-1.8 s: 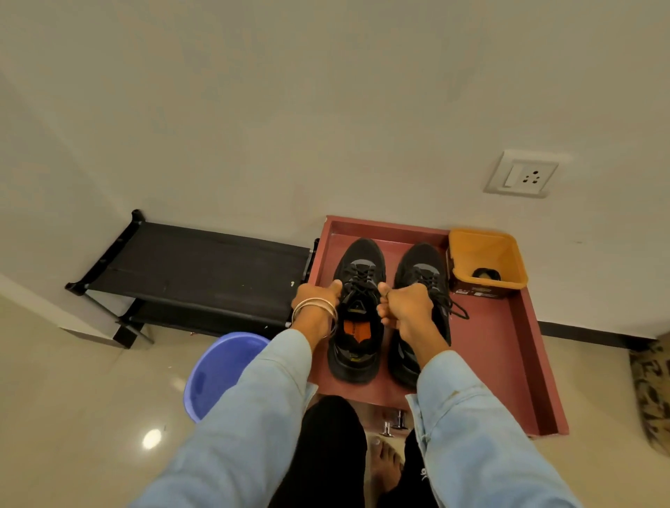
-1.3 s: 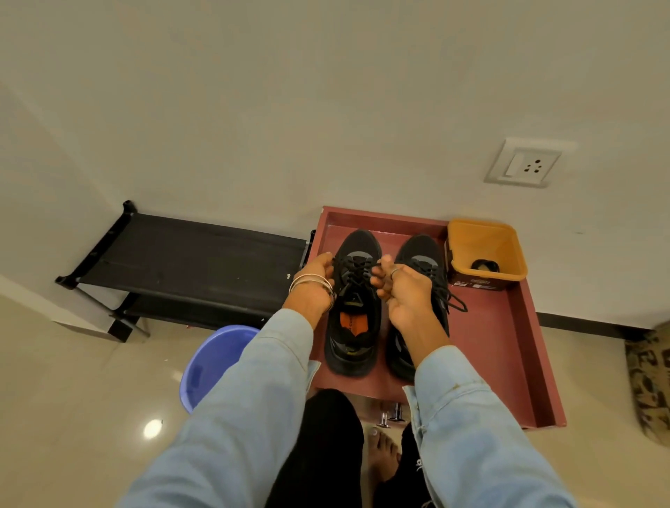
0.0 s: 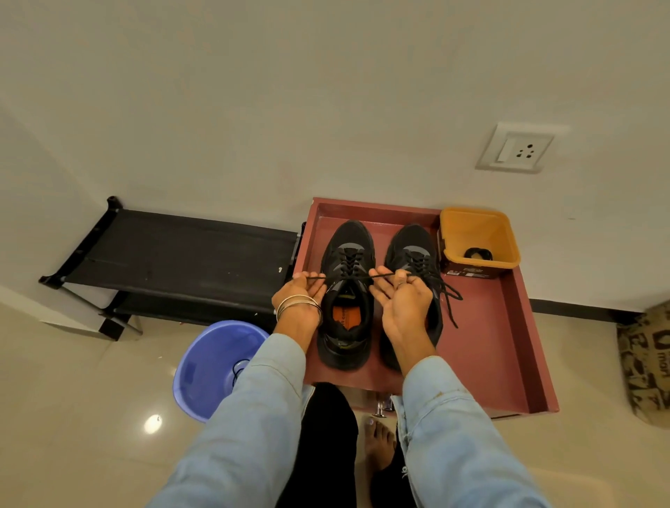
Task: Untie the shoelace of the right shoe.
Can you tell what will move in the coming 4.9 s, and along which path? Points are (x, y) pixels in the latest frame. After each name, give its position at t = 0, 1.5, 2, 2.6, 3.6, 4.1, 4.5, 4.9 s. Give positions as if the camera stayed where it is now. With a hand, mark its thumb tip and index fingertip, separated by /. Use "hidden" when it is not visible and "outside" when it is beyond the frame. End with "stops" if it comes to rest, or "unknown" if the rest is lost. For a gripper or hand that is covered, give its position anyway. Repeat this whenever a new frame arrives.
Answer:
black shoelace: (349, 274) (351, 268) (351, 276) (351, 257) (353, 260) (355, 265) (352, 265) (348, 267)
left hand: (304, 276)/(315, 276) (341, 260)/(340, 233) (327, 276)/(320, 274) (340, 259)/(345, 247) (353, 260)/(353, 253) (348, 263)/(350, 262) (347, 262)/(343, 267) (346, 261)/(347, 271)
right hand: (395, 278)/(393, 274) (359, 268)/(359, 260) (380, 287)/(385, 291) (362, 261)/(355, 250) (354, 262)/(352, 255) (354, 257)/(350, 265) (356, 275)/(359, 257) (347, 273)/(352, 261)

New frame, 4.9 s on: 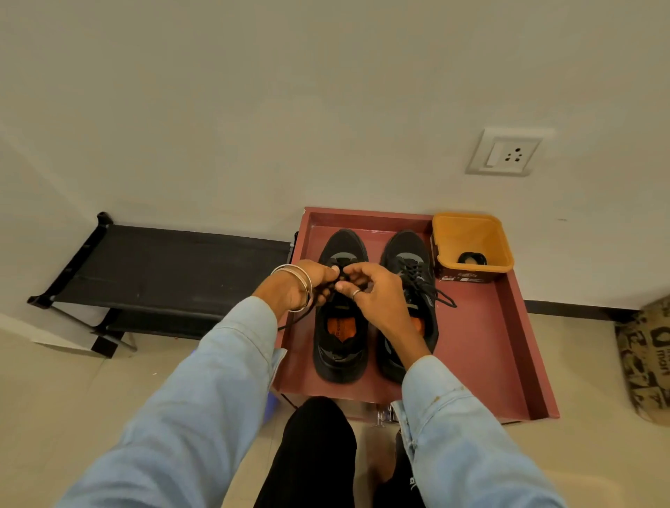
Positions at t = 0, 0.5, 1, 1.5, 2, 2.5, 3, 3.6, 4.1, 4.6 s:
black sneaker with orange insole: (341, 307) (341, 307) (341, 307) (341, 307) (337, 306) (339, 306) (341, 306) (339, 307) (343, 308) (331, 316)
left hand: (338, 271)/(339, 281) (328, 280)/(340, 274) (314, 274)/(321, 282) (308, 287)/(305, 277) (322, 304)/(315, 284) (331, 311)/(319, 312) (326, 307)/(318, 312) (328, 311)/(318, 314) (330, 310)/(318, 314) (326, 322)/(305, 324)
right hand: (339, 284)/(344, 271) (351, 273)/(348, 278) (368, 291)/(370, 294) (369, 289)/(373, 281) (347, 311)/(353, 313) (347, 311)/(353, 308) (350, 295)/(353, 301) (349, 293)/(352, 297) (346, 296)/(355, 295) (330, 317)/(355, 293)

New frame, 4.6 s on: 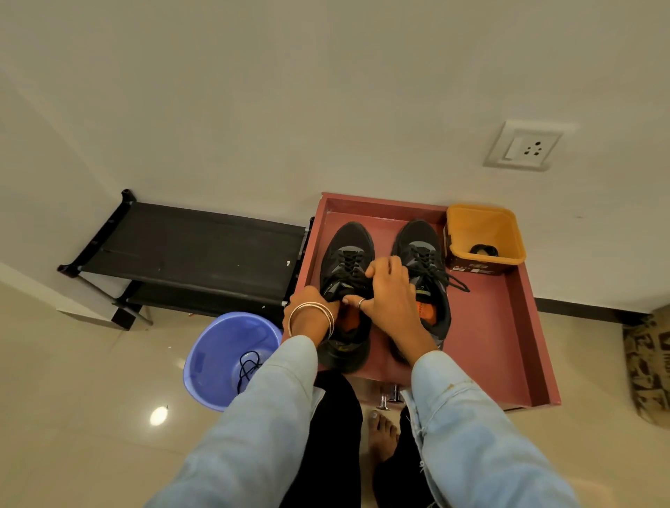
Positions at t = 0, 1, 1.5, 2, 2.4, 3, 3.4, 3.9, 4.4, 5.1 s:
black sneaker with orange insole: (344, 296) (403, 299) stops
black sneaker with orange insole: (421, 291) (424, 306) stops
black shoelace: (431, 270) (431, 270) (432, 284) (493, 263) (433, 286) (434, 287) (458, 292) (452, 301) (417, 273) (433, 280)
left hand: (340, 302)/(319, 302) (420, 311)/(407, 293) (417, 299)/(413, 285) (417, 298)/(413, 285) (415, 296)/(411, 280) (414, 294)/(412, 284) (414, 294)/(411, 285) (429, 290)/(413, 271) (399, 229)/(405, 231) (430, 286)/(431, 277)
right hand: (345, 297)/(370, 275) (458, 311)/(477, 317) (441, 284)/(438, 288) (554, 220)/(551, 220) (439, 286)/(440, 281) (437, 297)/(432, 278) (480, 255)/(463, 273) (508, 297)/(515, 307) (436, 312)/(448, 307) (439, 300)/(448, 286)

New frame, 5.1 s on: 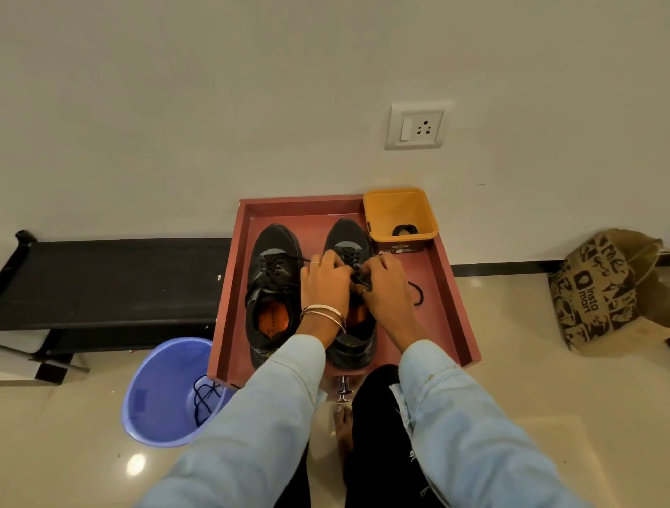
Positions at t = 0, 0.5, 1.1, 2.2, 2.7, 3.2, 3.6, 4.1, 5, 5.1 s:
black shoelace: (354, 267) (354, 266) (354, 264) (351, 268) (346, 265) (335, 269) (342, 263) stops
left hand: (347, 275)/(348, 265) (350, 265)/(345, 263) (345, 284)/(344, 281) (338, 264)/(334, 242) (337, 264)/(330, 267) (313, 263)/(299, 258) (342, 292)/(325, 290) (342, 291)/(323, 297) (334, 290)/(325, 298) (334, 291)/(324, 299)
right hand: (359, 286)/(365, 271) (365, 290)/(378, 287) (364, 293)/(376, 288) (365, 293)/(373, 294) (365, 292)/(376, 291) (358, 285)/(370, 269) (359, 279)/(353, 264) (373, 270)/(376, 257) (347, 283)/(347, 274) (350, 283)/(349, 280)

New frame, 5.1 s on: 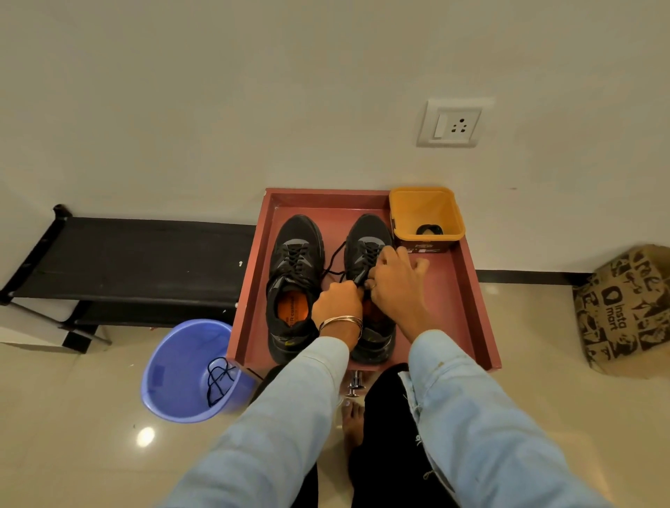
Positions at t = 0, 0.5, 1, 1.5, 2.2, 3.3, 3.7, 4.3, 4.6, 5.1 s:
black shoelace: (370, 260) (374, 259) (385, 263) (380, 263) (375, 260) (377, 259) (378, 260) (372, 263) (378, 259) (368, 262)
left hand: (356, 285)/(345, 292) (355, 285)/(345, 291) (354, 285)/(344, 293) (371, 266)/(375, 253) (359, 253)/(351, 244) (374, 270)/(378, 253) (377, 267)/(373, 257) (363, 257)/(361, 229) (373, 274)/(370, 267) (347, 255)/(340, 245)
right hand: (372, 278)/(371, 276) (393, 243)/(390, 245) (410, 260)/(405, 275) (376, 293)/(389, 288) (386, 294)/(391, 297) (387, 296)/(385, 299) (387, 295)/(387, 297) (387, 298)/(390, 299) stops

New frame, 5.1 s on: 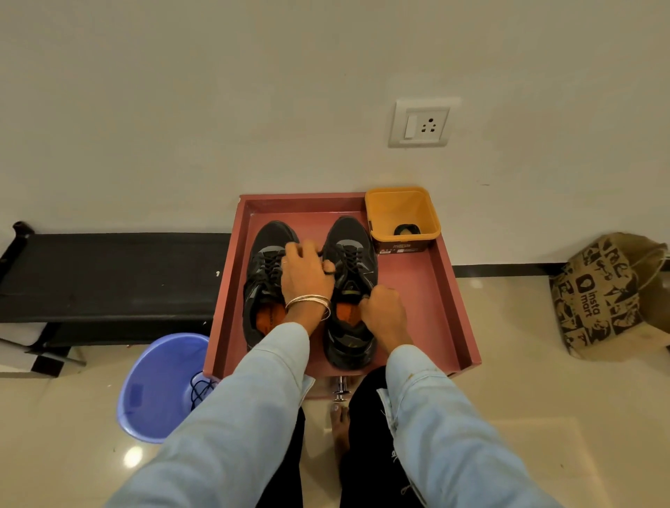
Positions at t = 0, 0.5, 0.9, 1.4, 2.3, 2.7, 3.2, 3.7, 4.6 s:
black shoelace: (345, 266) (346, 258) (335, 262) (335, 273) (350, 264) (349, 264) (346, 265) (357, 263) (359, 274)
left hand: (324, 261)/(316, 251) (351, 281)/(345, 277) (310, 262)/(315, 268) (300, 246)/(298, 232) (329, 292)/(324, 290) stops
right hand: (368, 299)/(372, 301) (367, 298)/(372, 299) (368, 299)/(371, 301) (364, 275)/(368, 265) (370, 265)/(368, 253) (367, 266)/(358, 263) (345, 278)/(343, 258) (375, 257)/(372, 253) (386, 278)/(375, 273)

